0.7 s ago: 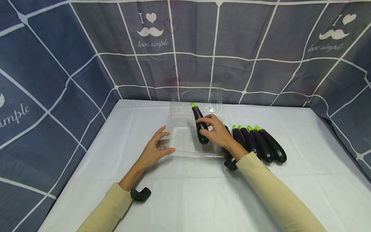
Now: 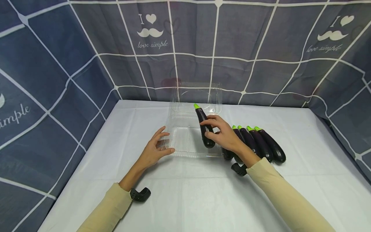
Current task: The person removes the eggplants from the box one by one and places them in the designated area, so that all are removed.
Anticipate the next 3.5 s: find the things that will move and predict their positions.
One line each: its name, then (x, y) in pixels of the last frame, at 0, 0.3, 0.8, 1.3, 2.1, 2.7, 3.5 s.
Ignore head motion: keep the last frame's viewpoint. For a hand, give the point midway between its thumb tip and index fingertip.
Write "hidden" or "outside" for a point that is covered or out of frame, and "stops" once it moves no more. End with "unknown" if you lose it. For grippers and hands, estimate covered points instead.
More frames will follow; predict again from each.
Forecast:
dark purple eggplant with green stem: (205, 127) (211, 130) (233, 132) (252, 135) (283, 142) (288, 144) (283, 146)
right hand: (202, 129) (209, 132) (232, 135) (253, 137) (283, 142) (289, 144) (284, 145)

